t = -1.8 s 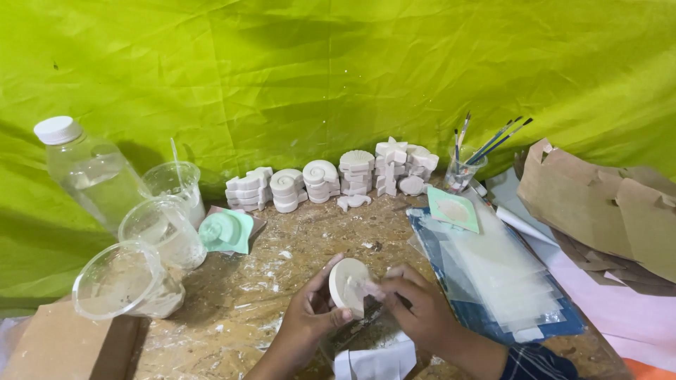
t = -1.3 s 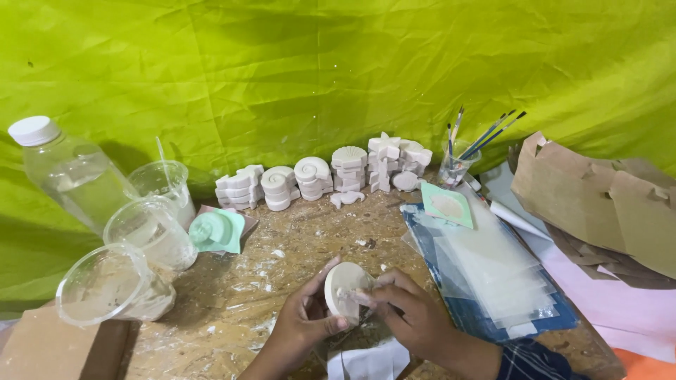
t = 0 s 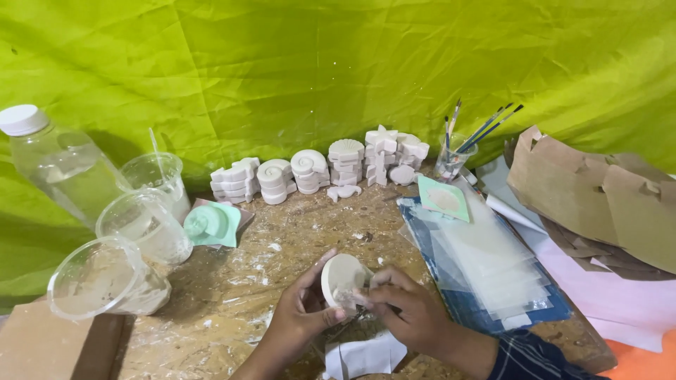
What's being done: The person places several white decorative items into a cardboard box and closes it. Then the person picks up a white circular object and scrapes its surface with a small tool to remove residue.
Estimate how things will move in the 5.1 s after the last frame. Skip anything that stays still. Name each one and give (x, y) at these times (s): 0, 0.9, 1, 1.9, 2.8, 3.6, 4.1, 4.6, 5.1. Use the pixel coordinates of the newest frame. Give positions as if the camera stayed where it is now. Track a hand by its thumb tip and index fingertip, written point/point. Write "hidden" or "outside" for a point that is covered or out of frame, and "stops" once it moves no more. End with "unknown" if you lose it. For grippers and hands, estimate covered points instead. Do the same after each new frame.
white spiral shell plaster cast: (343, 281) (349, 291) (349, 291) (349, 288) (334, 274) (327, 270) (332, 272) (335, 273) (341, 281)
small plaster-coated scraping tool: (367, 301) (381, 274) (380, 288) (385, 279) (371, 283) (365, 299) (365, 303) (369, 289) (374, 271)
left hand: (349, 314)/(334, 252) (356, 324)/(342, 261) (355, 326)/(341, 259) (355, 321)/(342, 257) (346, 308)/(321, 250) (350, 304)/(311, 261) (351, 311)/(317, 261) (351, 310)/(323, 256) (355, 314)/(333, 259)
right hand: (369, 303)/(364, 300) (378, 278)/(371, 269) (372, 293)/(370, 289) (379, 283)/(373, 278) (376, 287)/(366, 286) (368, 302)/(361, 299) (372, 306)/(368, 305) (368, 294)/(363, 293) (374, 278)/(367, 272)

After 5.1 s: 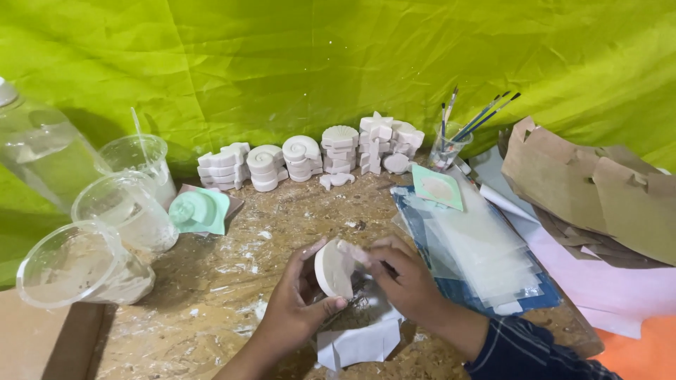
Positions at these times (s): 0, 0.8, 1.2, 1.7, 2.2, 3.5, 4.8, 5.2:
small plaster-coated scraping tool: (368, 259) (371, 268) (372, 273) (364, 287) (365, 285) (364, 286) (361, 285) (367, 258)
right hand: (367, 266)/(360, 260) (362, 272)/(360, 266) (363, 275)/(357, 268) (360, 286)/(358, 283) (361, 286)/(358, 282) (359, 288)/(355, 286) (359, 290)/(359, 289) (369, 263)/(361, 256)

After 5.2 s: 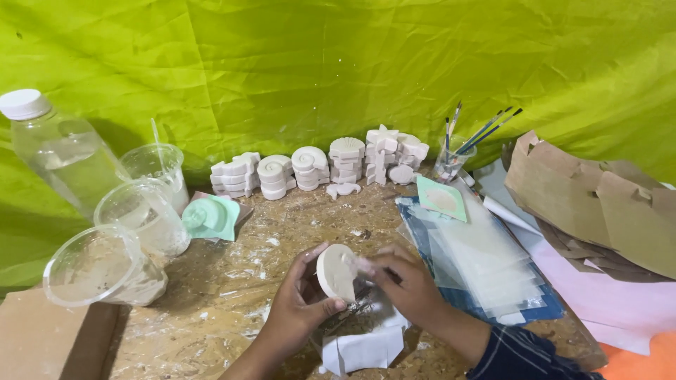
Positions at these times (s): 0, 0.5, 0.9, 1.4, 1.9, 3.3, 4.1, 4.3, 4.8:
white spiral shell plaster cast: (337, 272) (338, 274) (337, 274) (345, 282) (350, 290) (346, 292) (342, 285) (346, 292) (345, 289)
small plaster-coated scraping tool: (372, 267) (368, 284) (369, 274) (375, 266) (379, 274) (371, 268) (369, 286) (366, 270) (367, 269)
left hand: (347, 301)/(327, 248) (347, 307)/(329, 251) (349, 307)/(329, 251) (354, 313)/(337, 258) (357, 324)/(344, 262) (359, 315)/(348, 253) (358, 305)/(347, 255) (363, 311)/(355, 280) (362, 312)/(352, 266)
right hand: (374, 271)/(366, 265) (370, 289)/(366, 289) (369, 279)/(368, 279) (373, 272)/(367, 266) (375, 277)/(372, 272) (378, 278)/(371, 261) (372, 293)/(364, 277) (372, 281)/(364, 263) (372, 280)/(366, 265)

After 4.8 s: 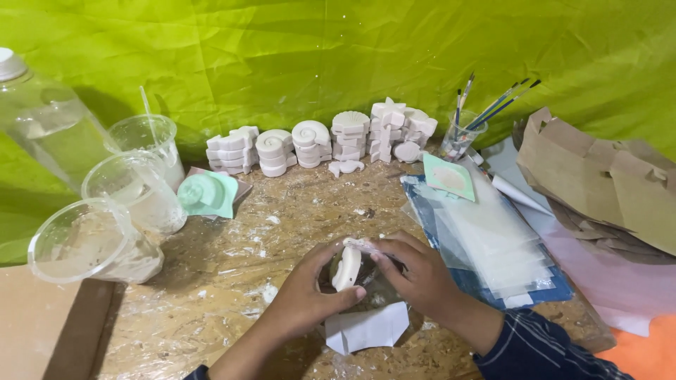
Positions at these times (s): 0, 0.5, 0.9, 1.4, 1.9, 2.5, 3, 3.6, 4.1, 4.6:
small plaster-coated scraping tool: (371, 249) (369, 273) (369, 273) (372, 266) (375, 263) (373, 273) (370, 271) (376, 257) (376, 256) (383, 254)
left hand: (366, 292)/(355, 246) (361, 284)/(352, 233) (359, 286)/(347, 230) (360, 285)/(348, 232) (356, 288)/(344, 229) (355, 284)/(346, 236) (350, 283)/(350, 233) (339, 284)/(342, 235) (347, 285)/(346, 237) (342, 285)/(357, 232)
right hand: (376, 260)/(370, 245) (374, 278)/(365, 264) (374, 278)/(365, 262) (374, 275)/(367, 258) (377, 274)/(373, 260) (377, 279)/(369, 268) (375, 279)/(368, 263) (379, 268)/(371, 254) (376, 267)/(371, 251) (363, 276)/(365, 244)

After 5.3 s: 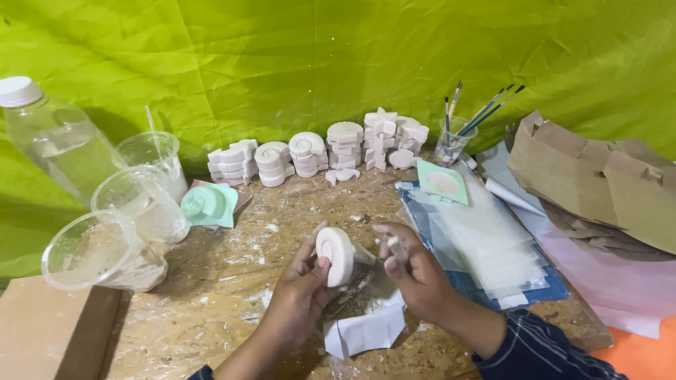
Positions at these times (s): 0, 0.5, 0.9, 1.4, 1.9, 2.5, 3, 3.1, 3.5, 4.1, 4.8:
white spiral shell plaster cast: (334, 256) (339, 267) (333, 263) (334, 271) (334, 279) (337, 285) (341, 287) (347, 286) (354, 261) (334, 258) (323, 294)
small plaster-coated scraping tool: (398, 251) (369, 256) (347, 282) (363, 271) (366, 266) (369, 266) (368, 259) (374, 278) (405, 249) (365, 271) (346, 288)
left hand: (331, 264)/(323, 226) (335, 270)/(339, 235) (327, 268)/(327, 244) (328, 263)/(330, 247) (329, 264)/(333, 251) (332, 260)/(337, 258) (334, 264)/(341, 261) (337, 266)/(344, 252) (357, 286)/(333, 243) (323, 259)/(323, 244) (317, 249)/(322, 265)
right hand: (386, 258)/(375, 229) (372, 269)/(369, 253) (361, 291)/(355, 274) (368, 282)/(368, 264) (370, 278)/(369, 262) (370, 278)/(373, 269) (372, 271)/(372, 256) (377, 292)/(368, 251) (375, 261)/(376, 247) (373, 277)/(364, 257) (367, 300)/(357, 281)

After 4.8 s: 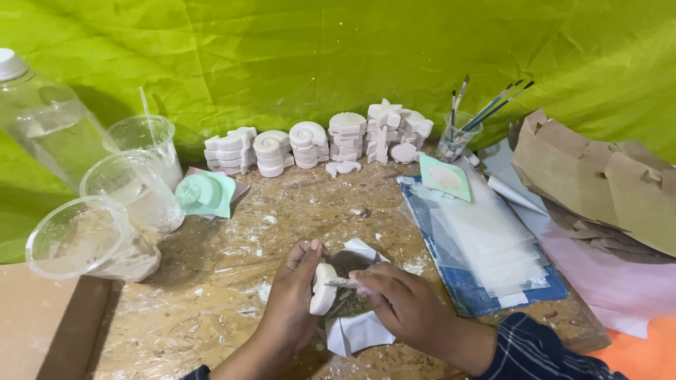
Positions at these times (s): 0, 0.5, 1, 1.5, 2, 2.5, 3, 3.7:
white spiral shell plaster cast: (323, 288) (322, 282) (322, 282) (320, 280) (320, 280) (327, 278) (321, 257) (327, 270)
small plaster-coated scraping tool: (348, 283) (339, 297) (338, 298) (335, 300) (340, 294) (358, 267) (345, 281) (350, 266)
left hand: (318, 243)/(323, 259) (313, 240)/(320, 255) (313, 240)/(321, 253) (307, 240)/(316, 254) (312, 242)/(314, 244) (318, 246)/(321, 250) (312, 247)/(312, 234) (314, 244)/(322, 250)
right hand: (368, 295)/(359, 276) (362, 303)/(348, 288) (362, 305)/(347, 288) (360, 308)/(343, 292) (359, 302)/(350, 287) (369, 279)/(364, 260) (361, 289)/(353, 276) (369, 275)/(359, 260)

